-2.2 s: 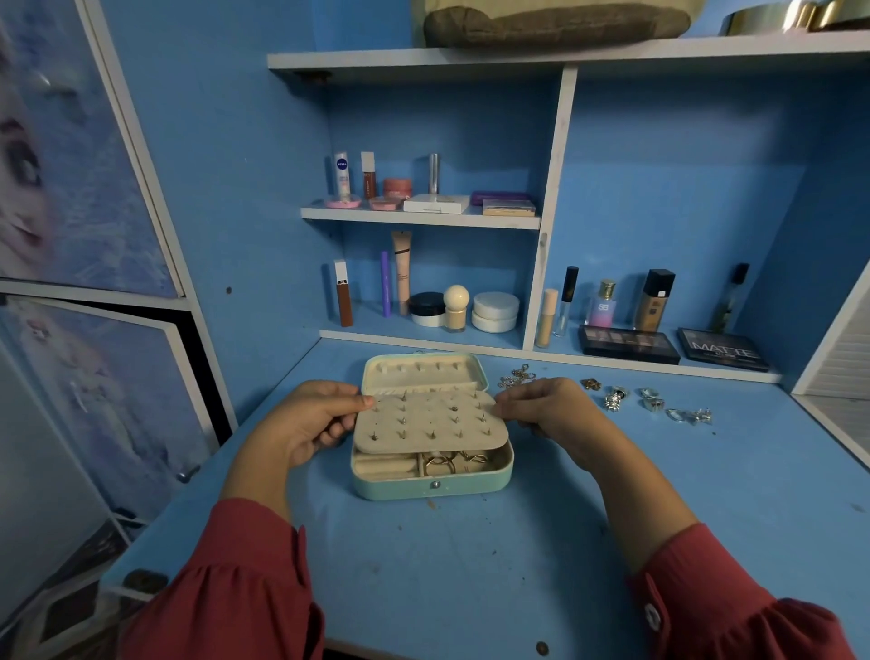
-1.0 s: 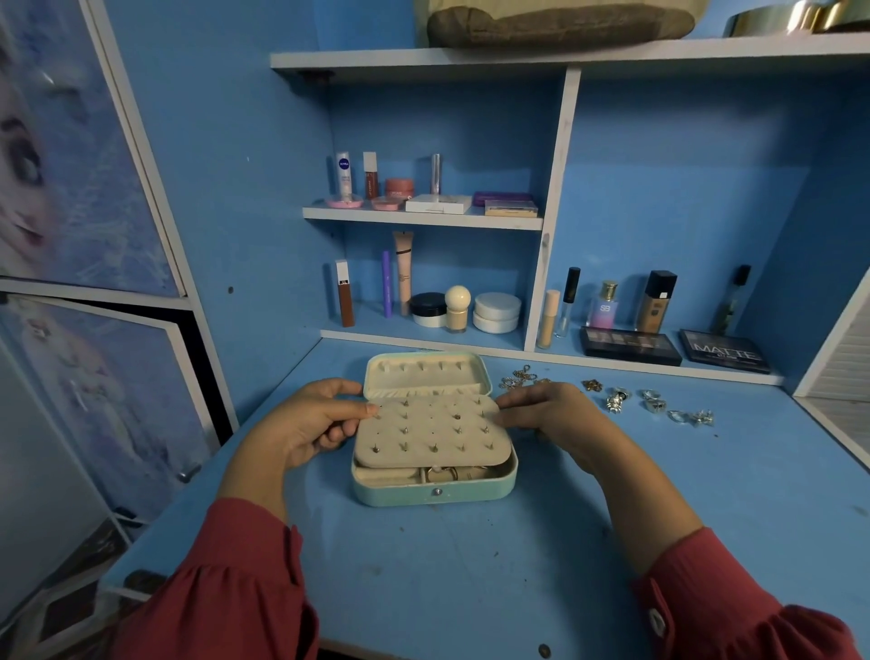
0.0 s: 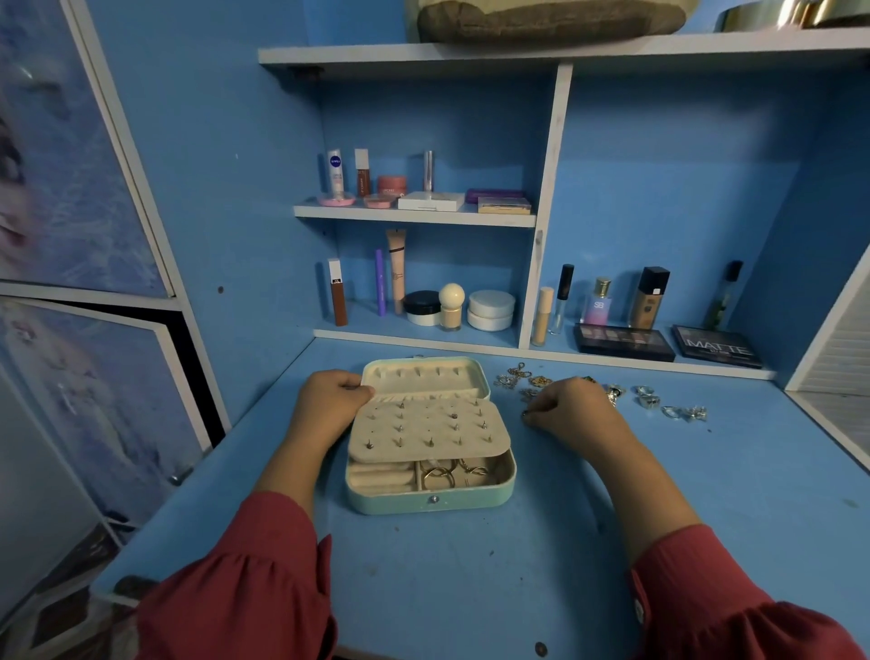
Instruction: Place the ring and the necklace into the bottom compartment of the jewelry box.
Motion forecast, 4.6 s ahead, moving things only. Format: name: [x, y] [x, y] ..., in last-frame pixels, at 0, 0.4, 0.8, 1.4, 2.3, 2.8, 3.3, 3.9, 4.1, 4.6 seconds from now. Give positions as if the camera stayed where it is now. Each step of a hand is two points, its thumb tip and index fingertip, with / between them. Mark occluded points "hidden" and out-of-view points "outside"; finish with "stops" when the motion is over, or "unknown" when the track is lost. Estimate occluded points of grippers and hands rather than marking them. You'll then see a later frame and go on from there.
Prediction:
mint green jewelry box: [430, 441] [450, 456] [464, 469] stops
gold chain: [534, 405] [536, 399] [534, 379] [473, 372] [446, 357] [444, 377] [434, 395] [430, 385] [450, 384] [414, 399]
left hand: [371, 389]/[370, 383] [377, 405]/[382, 402] [400, 378]/[396, 365] [470, 322]/[472, 321] [444, 357]/[447, 362] [443, 366]/[443, 357] [428, 381]/[435, 351] [430, 342]/[430, 325] [442, 358]/[439, 335] [406, 374]/[415, 369]
right hand: [527, 416]/[523, 411] [542, 371]/[539, 382] [543, 342]/[534, 349] [475, 325]/[473, 315] [466, 317]/[461, 322] [449, 352]/[442, 347] [442, 363]/[438, 357] [439, 342]/[441, 324] [440, 334]/[442, 319] [444, 383]/[425, 379]

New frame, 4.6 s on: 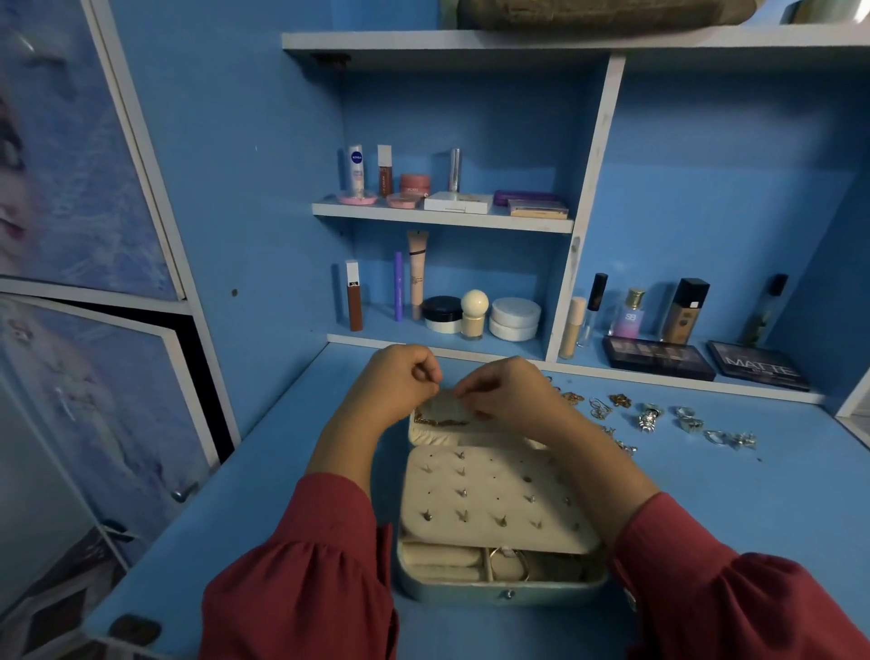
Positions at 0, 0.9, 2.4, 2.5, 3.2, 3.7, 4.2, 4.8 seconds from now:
left hand: [429, 387]/[440, 383] [409, 393]/[428, 385] [423, 442]/[425, 426] [424, 441]/[427, 427] [416, 433]/[414, 428] [425, 435]/[431, 424] [451, 418]/[466, 426] [458, 403]/[428, 432]
right hand: [471, 398]/[451, 394] [453, 404]/[437, 411] [426, 427]/[436, 431] [423, 428]/[434, 430] [430, 421]/[435, 427] [504, 378]/[497, 378] [482, 434]/[479, 431] [482, 421]/[481, 426]

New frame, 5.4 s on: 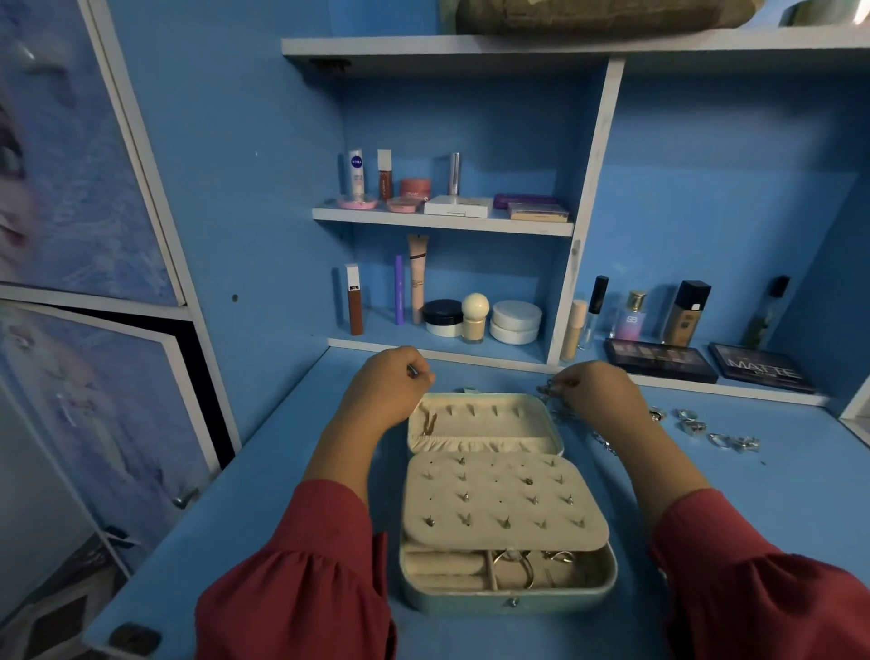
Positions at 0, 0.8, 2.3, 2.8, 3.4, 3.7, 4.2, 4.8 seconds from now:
thin silver pendant necklace: [551, 391] [537, 369] [474, 410] [475, 410] [480, 410] [485, 408] [515, 375] [497, 418]
short dark metal chain: hidden [534, 381] [556, 361] [569, 377] [571, 439] stops
left hand: [426, 370]/[429, 374] [430, 368]/[438, 371] [455, 341]/[461, 342] [451, 340]/[459, 341] [458, 337]/[464, 336] [463, 340]/[466, 332] [455, 332]/[462, 334] [466, 345]/[468, 336]
right hand: [559, 386]/[552, 384] [554, 318]/[539, 328] [544, 299]/[532, 309] [563, 329]/[556, 340] [532, 390]/[529, 382] [462, 355]/[462, 361] [517, 295]/[510, 304] [466, 357]/[462, 359]

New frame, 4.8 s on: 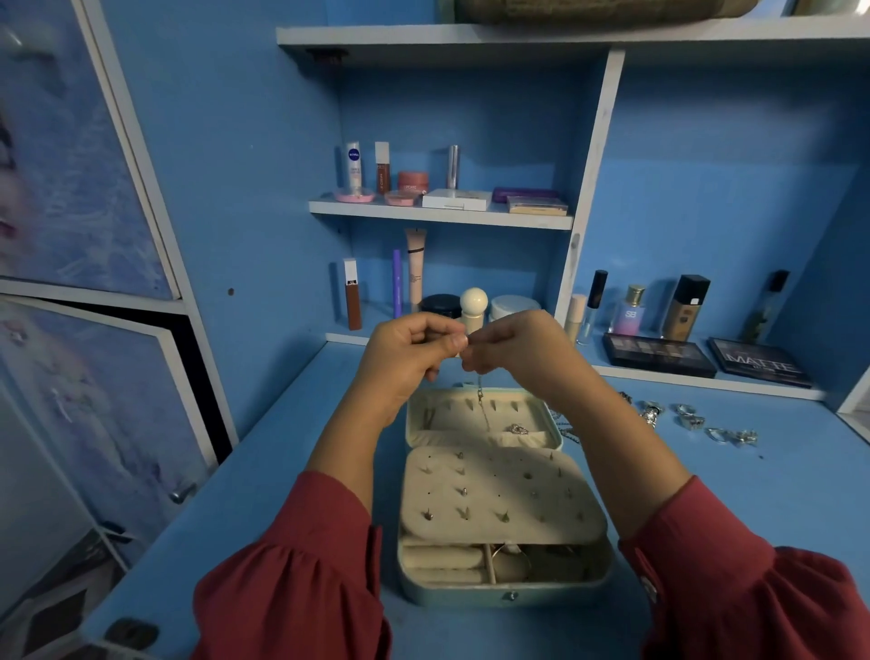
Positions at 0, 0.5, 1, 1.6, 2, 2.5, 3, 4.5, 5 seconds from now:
thin silver pendant necklace: [495, 412] [491, 419] [470, 412] [469, 409] [468, 409] [468, 413] [470, 419] [457, 427] [441, 432]
left hand: [464, 339]/[466, 330] [424, 381]/[440, 382] [434, 387]/[443, 394] [439, 384]/[452, 385] [436, 386]/[454, 377] [443, 410]/[457, 405] [446, 419]/[467, 412] [452, 440]/[463, 419] [430, 441]/[436, 428]
right hand: [464, 351]/[460, 353] [484, 391]/[475, 398] [488, 408]/[481, 412] [488, 395]/[472, 400] [487, 397]/[473, 400] [490, 420]/[482, 424] [470, 424]/[495, 426] [478, 423]/[458, 421] [437, 434]/[447, 435]

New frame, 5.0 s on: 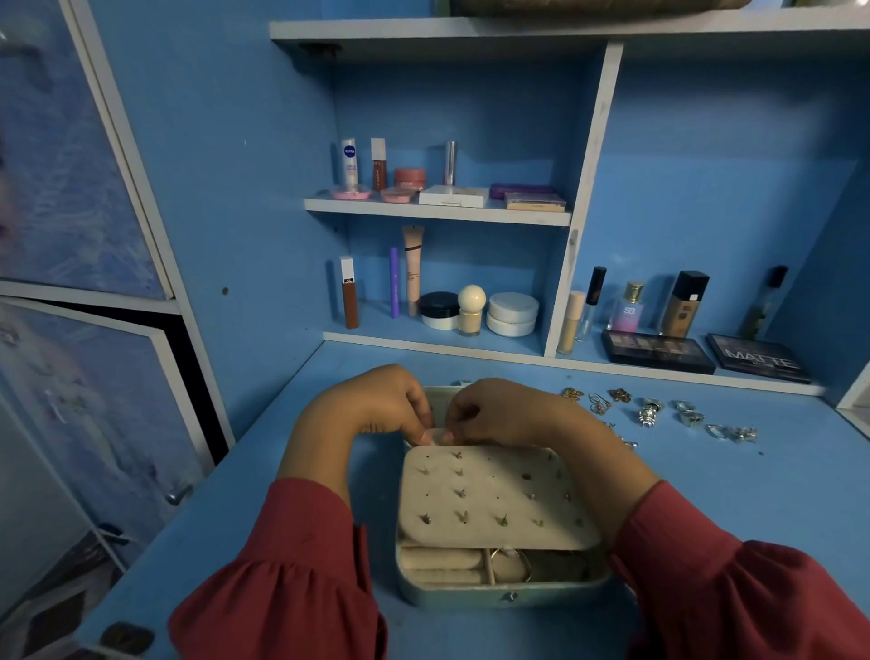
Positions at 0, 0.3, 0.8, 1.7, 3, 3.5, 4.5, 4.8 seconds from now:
thin silver pendant necklace: [439, 431] [439, 430] [453, 418] stops
short dark metal chain: hidden hidden [570, 432] [561, 411] [436, 407] [432, 409] [436, 419] [434, 424]
left hand: [429, 440]/[434, 427] [429, 441]/[438, 427] [432, 426]/[445, 419] [449, 383]/[457, 381] [413, 379]/[419, 382] [409, 386]/[423, 385] [418, 411]/[435, 414] [408, 422]/[415, 420]
right hand: [436, 433]/[445, 434] [438, 424]/[442, 426] [473, 401]/[473, 408] [567, 389]/[570, 393] [456, 397]/[450, 403] [459, 405]/[450, 415] [449, 414]/[441, 417] [438, 423]/[437, 426]

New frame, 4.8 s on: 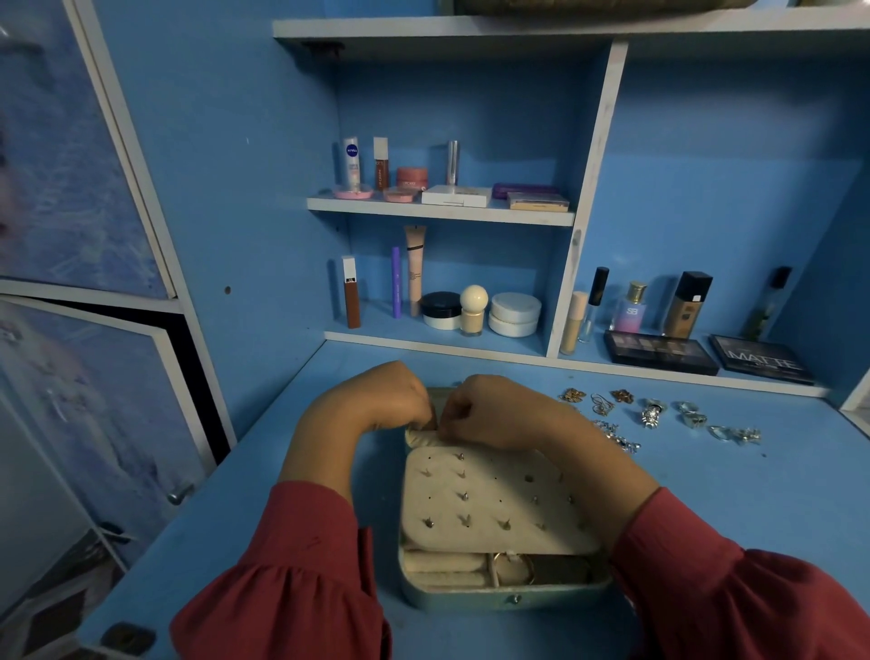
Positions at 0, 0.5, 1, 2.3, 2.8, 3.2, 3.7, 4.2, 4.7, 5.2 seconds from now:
long silver pendant necklace: hidden hidden [561, 406] hidden [563, 384] [540, 359] [502, 391] [487, 391] [496, 399] [482, 414]
left hand: [411, 422]/[417, 420] [436, 438]/[432, 429] [414, 434]/[413, 430] [450, 404]/[442, 405] [438, 367]/[441, 373] [468, 357]/[471, 349] [491, 390]/[497, 382] [487, 407]/[497, 404] [468, 416]/[490, 421] [483, 383]/[493, 364]
right hand: [440, 423]/[439, 427] [441, 416]/[438, 422] [428, 423]/[444, 435] [554, 411]/[568, 391] [562, 329]/[569, 341] [568, 262]/[569, 266] [509, 292]/[516, 295] [507, 295]/[516, 298] [509, 319]/[513, 317] [486, 359]/[488, 360]

